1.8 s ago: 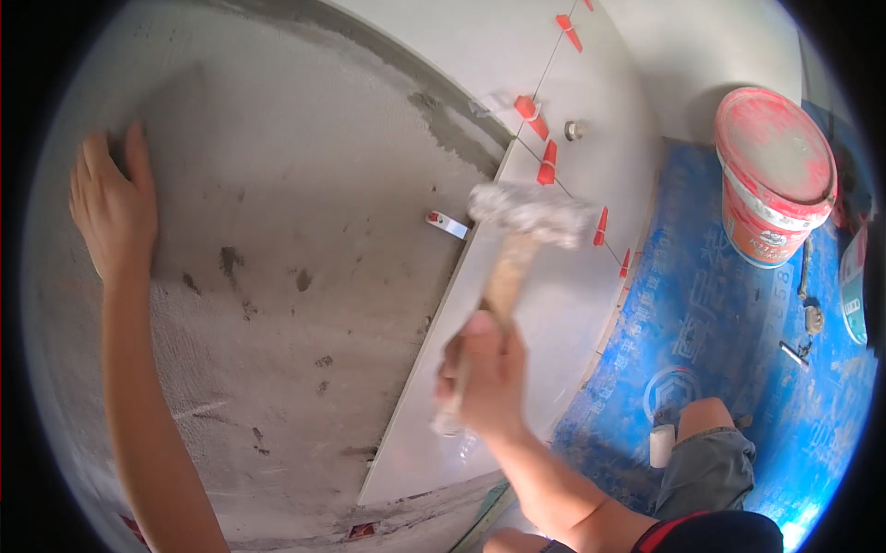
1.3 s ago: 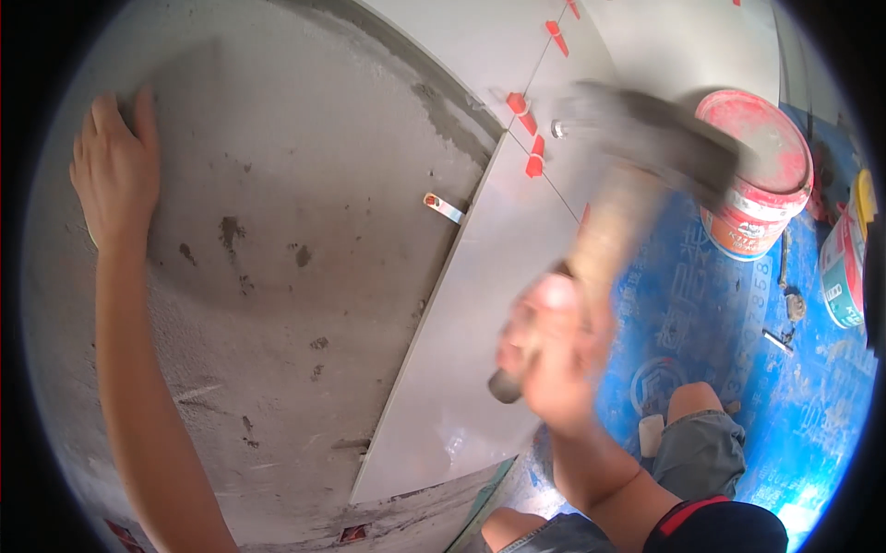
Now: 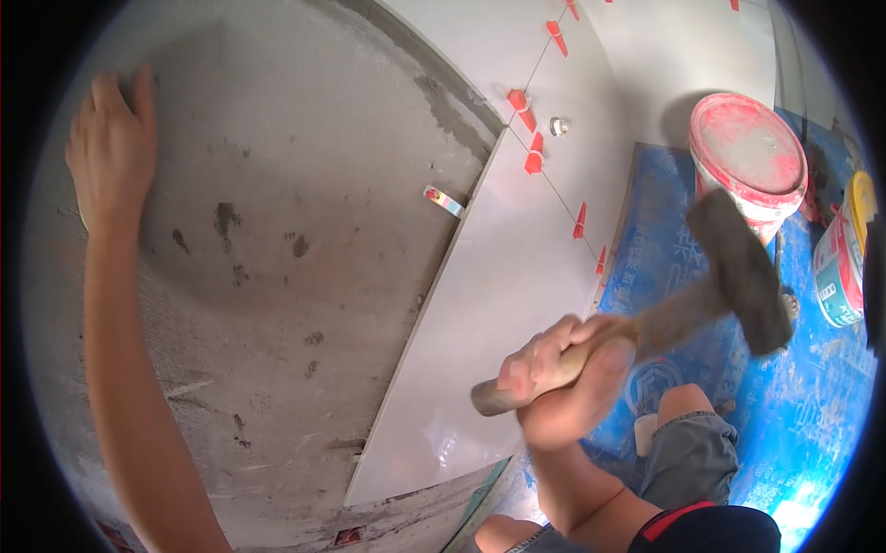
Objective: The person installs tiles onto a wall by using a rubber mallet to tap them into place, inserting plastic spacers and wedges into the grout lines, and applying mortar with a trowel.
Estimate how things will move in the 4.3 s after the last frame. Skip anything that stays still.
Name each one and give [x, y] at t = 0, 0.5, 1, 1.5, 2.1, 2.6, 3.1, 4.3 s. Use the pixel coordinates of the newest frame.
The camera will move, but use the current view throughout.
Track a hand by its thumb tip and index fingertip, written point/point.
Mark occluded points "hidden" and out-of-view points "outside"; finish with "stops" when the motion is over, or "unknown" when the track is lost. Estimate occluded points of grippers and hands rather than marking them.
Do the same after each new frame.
wooden-handled hammer: [671, 318] [517, 288] [636, 335] [502, 258] [470, 245] [615, 422] [654, 415] [660, 373]
left hand: [139, 81]/[111, 94] [138, 71]/[114, 80] [144, 73]/[116, 76] [140, 80]/[113, 89] [150, 67]/[122, 72] [147, 72]/[128, 74] [110, 151]/[98, 154] [95, 207]/[83, 217]
right hand: [559, 327]/[537, 332] [461, 310]/[452, 339] [636, 370]/[578, 365] [486, 288]/[449, 311] [434, 267]/[422, 301] [598, 438]/[609, 439] [645, 420]/[650, 412] [451, 185]/[455, 177]

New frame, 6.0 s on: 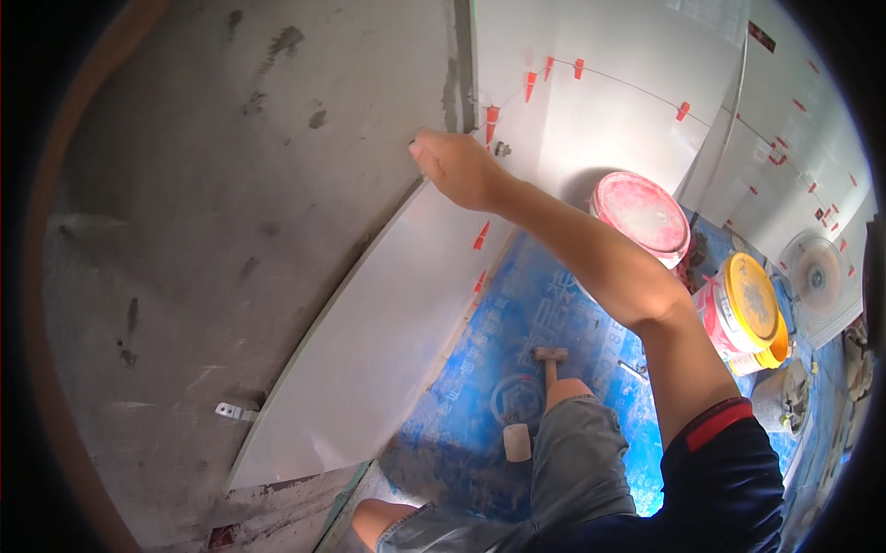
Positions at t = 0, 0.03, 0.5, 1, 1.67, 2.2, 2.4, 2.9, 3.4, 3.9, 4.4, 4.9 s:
wooden-handled hammer: [551, 366] [551, 366] [551, 366] [550, 365] [577, 167] [543, 176] [531, 174] [516, 178] [566, 229] [586, 369] [576, 376] [576, 376]
right hand: [419, 150]/[433, 158] [420, 149]/[434, 157] [526, 237]/[530, 246] [544, 380]/[552, 381] [529, 163]/[506, 201] [510, 173]/[497, 214] [505, 170]/[497, 212] [502, 171]/[493, 211] [560, 242]/[549, 261] [590, 382]/[591, 371] [458, 191]/[466, 179] [455, 170]/[447, 175]

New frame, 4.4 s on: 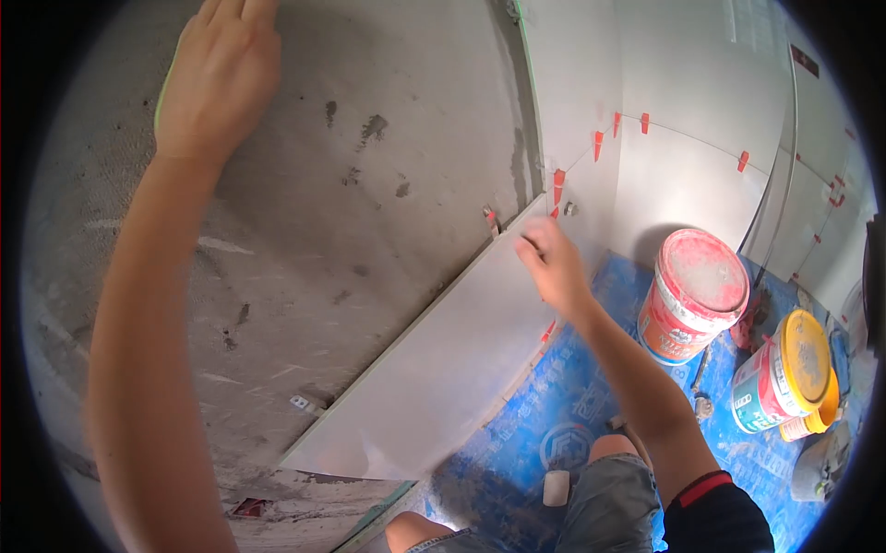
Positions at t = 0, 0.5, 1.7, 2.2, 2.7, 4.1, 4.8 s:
small nail with red collar: hidden hidden hidden hidden hidden [511, 501] [493, 507]
left hand: [249, 24]/outside [259, 23]/outside [233, 39]/[249, 6] unknown
right hand: [523, 250]/[531, 239] [518, 233]/[512, 236] [633, 408]/[626, 416] [532, 503]/[529, 510] [529, 513]/[520, 517] [529, 535]/[527, 538] [524, 534]/[525, 538]

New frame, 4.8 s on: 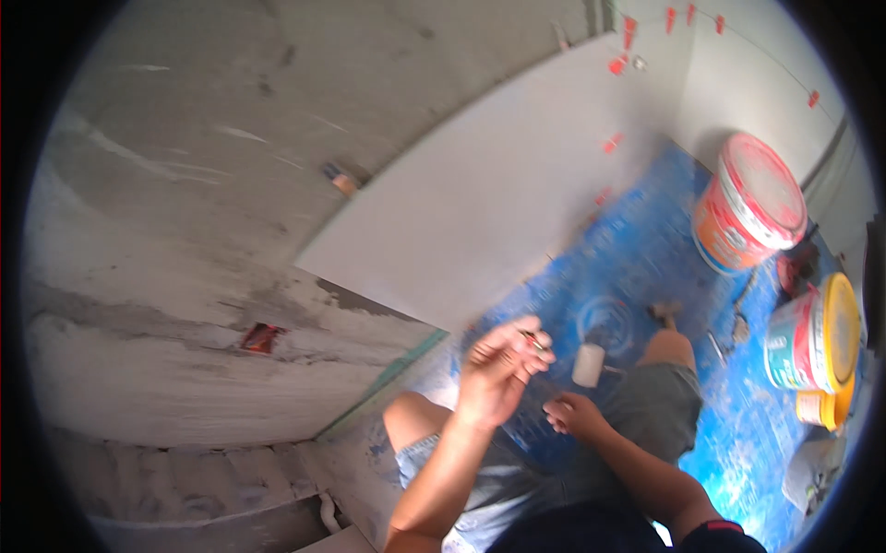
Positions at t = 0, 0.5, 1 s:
left hand: [518, 344]/[531, 323] [516, 351]/[515, 342] [585, 389]/[585, 384]
right hand: [547, 407]/[546, 412] [539, 402]/[539, 408] [618, 429]/[615, 425]

